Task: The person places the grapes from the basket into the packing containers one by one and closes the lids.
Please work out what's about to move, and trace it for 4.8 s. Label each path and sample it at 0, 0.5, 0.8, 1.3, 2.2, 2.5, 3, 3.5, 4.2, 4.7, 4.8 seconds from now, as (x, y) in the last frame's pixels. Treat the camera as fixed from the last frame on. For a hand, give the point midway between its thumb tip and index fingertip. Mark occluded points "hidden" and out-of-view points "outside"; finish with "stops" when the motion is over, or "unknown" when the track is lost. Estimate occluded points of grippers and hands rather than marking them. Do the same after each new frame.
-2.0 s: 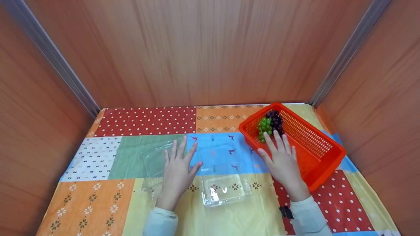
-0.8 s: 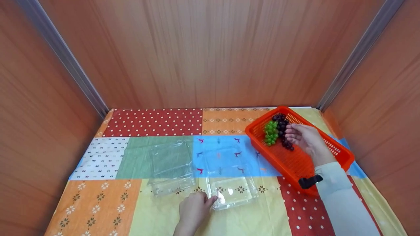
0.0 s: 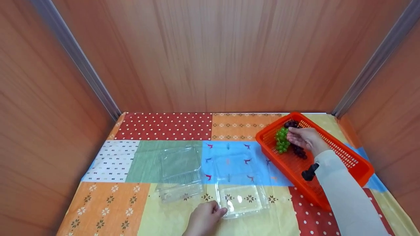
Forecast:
green grape bunch: (282, 140) (282, 140) (281, 140) (284, 142) (272, 150) (266, 161) (255, 175) (243, 181) (231, 188) stops
left hand: (219, 213) (217, 210) (217, 209) (217, 208) (218, 207) (218, 208) (219, 208) (219, 208) (218, 209) (213, 194) (212, 189)
right hand: (285, 131) (280, 132) (283, 132) (291, 133) (280, 139) (271, 153) (255, 168) (241, 184) (226, 206) (249, 176) (255, 176)

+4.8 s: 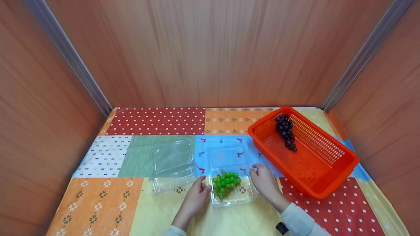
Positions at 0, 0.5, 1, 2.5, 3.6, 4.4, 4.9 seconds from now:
green grape bunch: (226, 183) (226, 183) (226, 183) (219, 166) (219, 162) stops
clear plastic clamshell container: (230, 176) (231, 175) (229, 172) (225, 168) (226, 165) stops
left hand: (206, 182) (206, 170) (203, 166) (199, 161) (202, 169) (185, 168) (185, 156)
right hand: (247, 168) (249, 166) (245, 163) (246, 158) (243, 170) (252, 170) (251, 159)

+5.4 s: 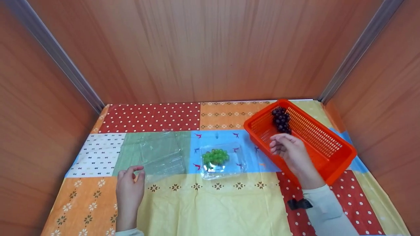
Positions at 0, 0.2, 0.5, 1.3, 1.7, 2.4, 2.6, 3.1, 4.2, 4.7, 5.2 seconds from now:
dark purple grape bunch: (282, 122) (282, 122) (282, 122) (282, 122) (282, 122) (282, 122) (282, 122) (282, 122) (279, 125) (272, 123) (264, 121)
left hand: (139, 170) (141, 173) (144, 184) (145, 190) (146, 191) (146, 191) (146, 191) (146, 191) (144, 190) (143, 187) (147, 188)
right hand: (270, 137) (277, 132) (286, 126) (284, 115) (282, 111) (278, 107) (279, 107) (279, 105) (280, 108) (280, 108) (270, 107)

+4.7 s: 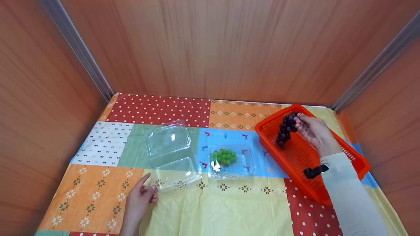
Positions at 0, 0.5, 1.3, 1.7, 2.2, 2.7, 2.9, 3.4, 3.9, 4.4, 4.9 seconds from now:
dark purple grape bunch: (287, 128) (280, 125) (241, 132) (226, 136) (207, 142) (185, 159) (178, 164) (176, 166) (173, 169) (179, 171) (179, 171)
right hand: (296, 114) (287, 111) (247, 117) (226, 124) (205, 132) (180, 152) (175, 160) (180, 171) (182, 178) (191, 164) (189, 152)

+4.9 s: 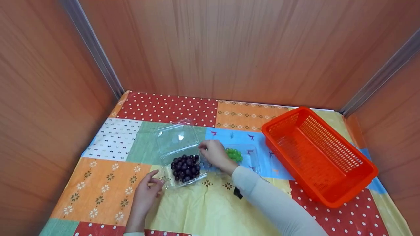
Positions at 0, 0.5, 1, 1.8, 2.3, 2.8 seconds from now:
dark purple grape bunch: (186, 168) (186, 168) (186, 168) (182, 161) stops
left hand: (158, 175) (157, 159) (155, 156) (153, 156) (157, 163) (157, 167)
right hand: (196, 150) (199, 145) (194, 136) (199, 146) (200, 152) (200, 153)

